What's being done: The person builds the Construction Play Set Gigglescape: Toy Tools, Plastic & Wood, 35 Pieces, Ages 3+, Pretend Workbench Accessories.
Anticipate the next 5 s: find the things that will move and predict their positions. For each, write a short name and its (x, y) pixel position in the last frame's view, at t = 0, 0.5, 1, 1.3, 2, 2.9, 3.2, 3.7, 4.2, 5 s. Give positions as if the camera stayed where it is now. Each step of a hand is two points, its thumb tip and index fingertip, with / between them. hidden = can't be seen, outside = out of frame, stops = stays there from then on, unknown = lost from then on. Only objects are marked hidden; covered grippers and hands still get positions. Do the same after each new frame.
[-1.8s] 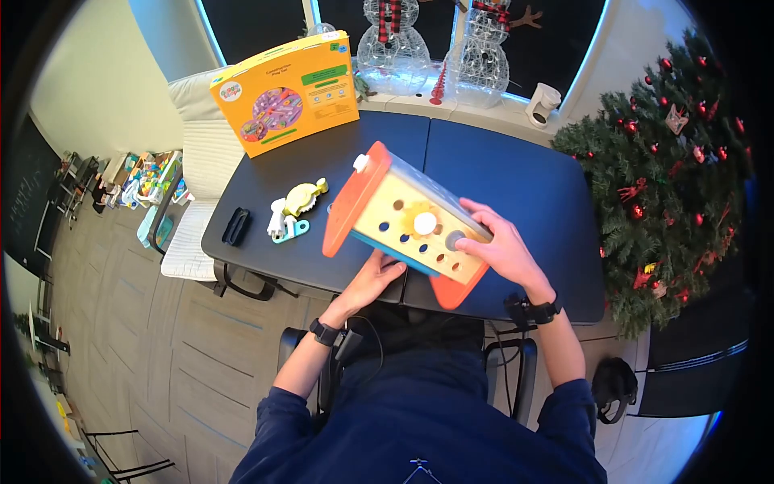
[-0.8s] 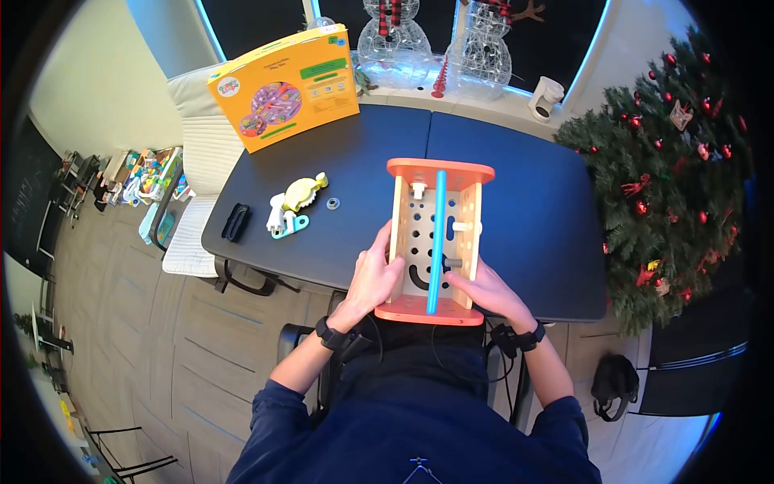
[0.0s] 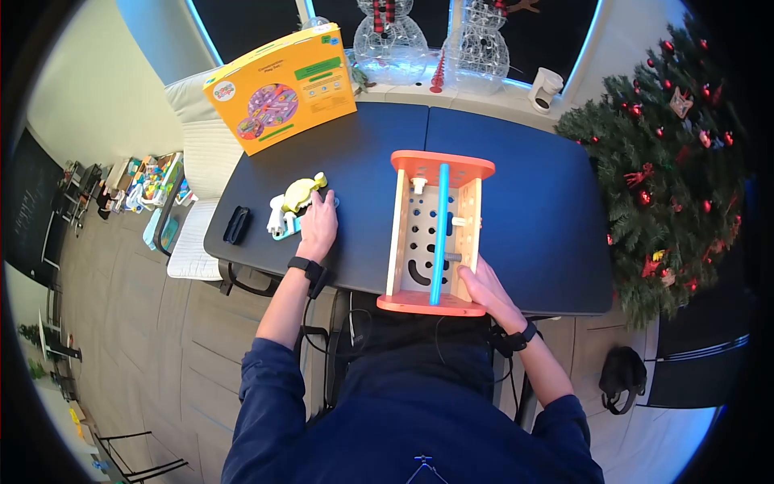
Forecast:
wooden toy toolbox with orange ends: (437, 234) (435, 232) (434, 236) (426, 248) (427, 242) (423, 241) stops
gray toy nut: (359, 204) (376, 205) (399, 225) (413, 237) (444, 265) stops
gray toy bolt: (453, 257) (453, 258) (451, 261) (445, 270) stops
left hand: (328, 208)/(328, 194) (375, 214)/(370, 202) (415, 262)/(420, 244) (413, 269)/(420, 257) (431, 277)/(428, 262) (433, 277)/(430, 263) (434, 277)/(426, 262) stops
right hand: (463, 268)/(459, 247) (463, 267)/(457, 249) (462, 271)/(454, 251) (456, 278)/(450, 260) (458, 273)/(450, 259) (462, 266)/(458, 271) (461, 265)/(458, 273) (460, 268)/(456, 275) (451, 278)/(454, 267) (454, 275)/(458, 268)

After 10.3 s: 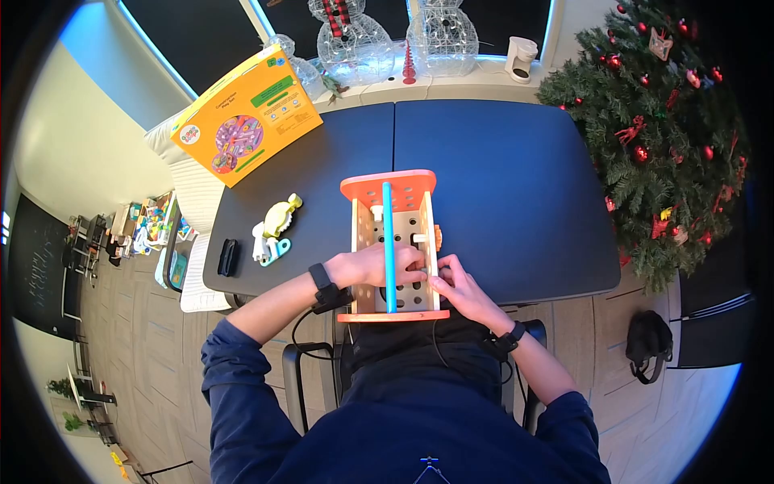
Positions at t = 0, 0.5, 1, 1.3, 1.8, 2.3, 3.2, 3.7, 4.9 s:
wooden toy toolbox with orange ends: (393, 246) (392, 246) (392, 246) (394, 245) (392, 247) (395, 238) (389, 205) (387, 212) (364, 228)
gray toy bolt: hidden hidden hidden hidden (412, 272) (416, 257) (410, 231) hidden (389, 252)
white toy bolt: (271, 246) (271, 246) (271, 246) (271, 246) (271, 246) (271, 246) (271, 246) (272, 246) (359, 203)
left hand: (424, 278)/(410, 271) (424, 279)/(409, 269) (423, 280)/(409, 267) (414, 279)/(410, 264) (388, 226)/(386, 220) (402, 228)/(400, 211) (390, 244)/(400, 236) (285, 252)/(287, 250) (339, 217)/(333, 202)
right hand: (430, 277)/(438, 270) (429, 277)/(438, 270) (430, 277)/(437, 268) (430, 277)/(438, 267) (430, 276)/(435, 270) (434, 269)/(440, 234) (423, 240)/(390, 225) (425, 247)/(395, 231) (416, 210)/(407, 199)

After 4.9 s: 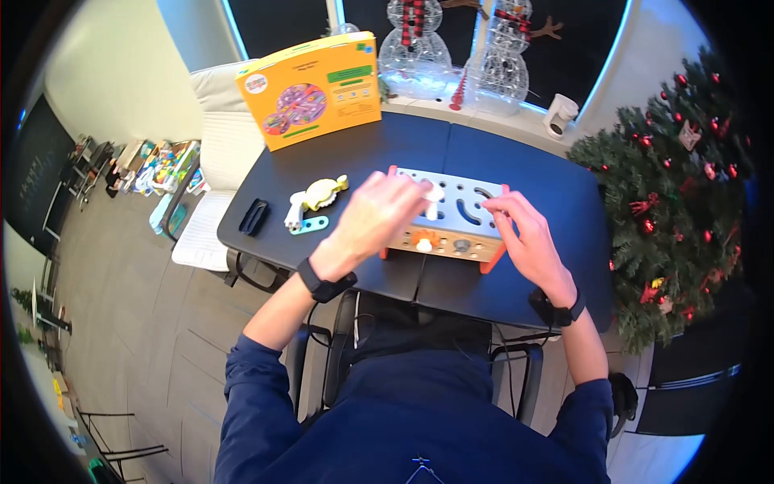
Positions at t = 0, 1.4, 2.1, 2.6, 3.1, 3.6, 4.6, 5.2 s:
white toy bolt: (433, 198) (497, 217) stops
left hand: (421, 204)/(425, 188) (485, 225)/(496, 180) (492, 226)/(496, 175) (493, 227)/(500, 182) (498, 233)/(501, 181) (499, 229)/(497, 178) (494, 225)/(497, 181) (489, 228)/(498, 184)
right hand: (495, 216)/(490, 205) (508, 219)/(506, 210) (504, 215)/(507, 206) (499, 213)/(513, 217) (503, 220)/(501, 209) (501, 208)/(512, 216) (497, 213)/(495, 202) (497, 213)/(500, 211)

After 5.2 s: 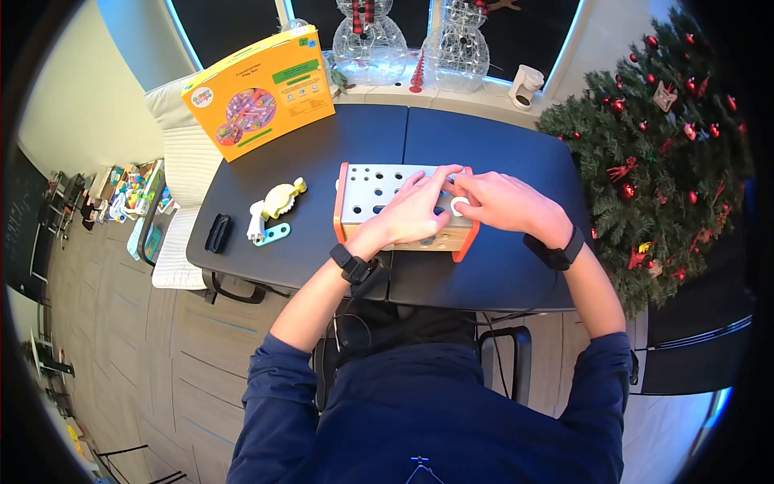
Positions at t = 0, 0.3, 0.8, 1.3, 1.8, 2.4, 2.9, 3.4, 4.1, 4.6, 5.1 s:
left hand: (453, 217)/(458, 168) (459, 222)/(457, 171) (464, 224)/(459, 168) (462, 229)/(461, 167) (464, 226)/(458, 161) (464, 228)/(456, 159) (465, 232)/(457, 160) (465, 232)/(458, 159) (466, 233)/(458, 159) (457, 225)/(457, 162) (455, 225)/(457, 162)

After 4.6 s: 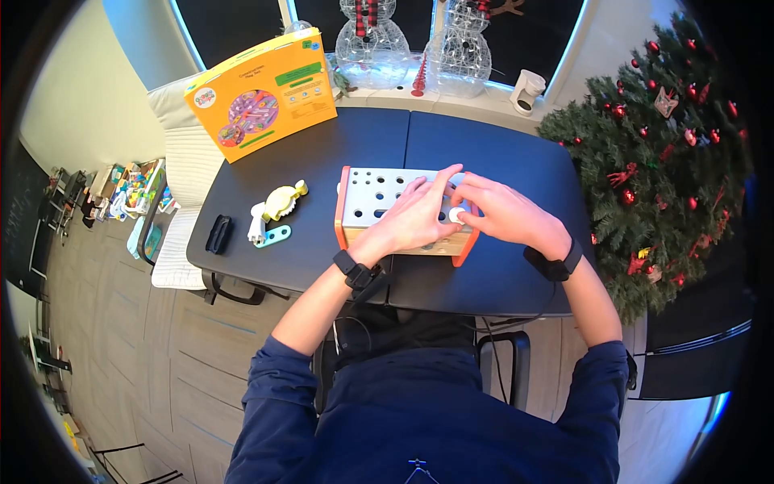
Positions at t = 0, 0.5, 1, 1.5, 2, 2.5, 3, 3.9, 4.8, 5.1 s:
teal three-hole strip: (273, 236) (273, 236) (273, 236) (273, 236) (273, 236) (273, 236) (281, 232) (358, 215) stops
left hand: (458, 230)/(458, 167) (456, 230)/(459, 167) (455, 232)/(460, 167) (453, 236)/(463, 164) (453, 235)/(463, 165) (456, 219)/(455, 155) (281, 241)/(281, 228) (363, 224)/(353, 185) (273, 223)/(260, 204) (276, 210)/(267, 195)
right hand: (464, 213)/(462, 209) (455, 216)/(457, 207) (457, 208)/(460, 195) (459, 222)/(464, 206) (457, 219)/(458, 199) (455, 218)/(463, 208) (456, 213)/(460, 198) (396, 230)/(394, 197) (382, 234)/(383, 208) (382, 234)/(382, 206)

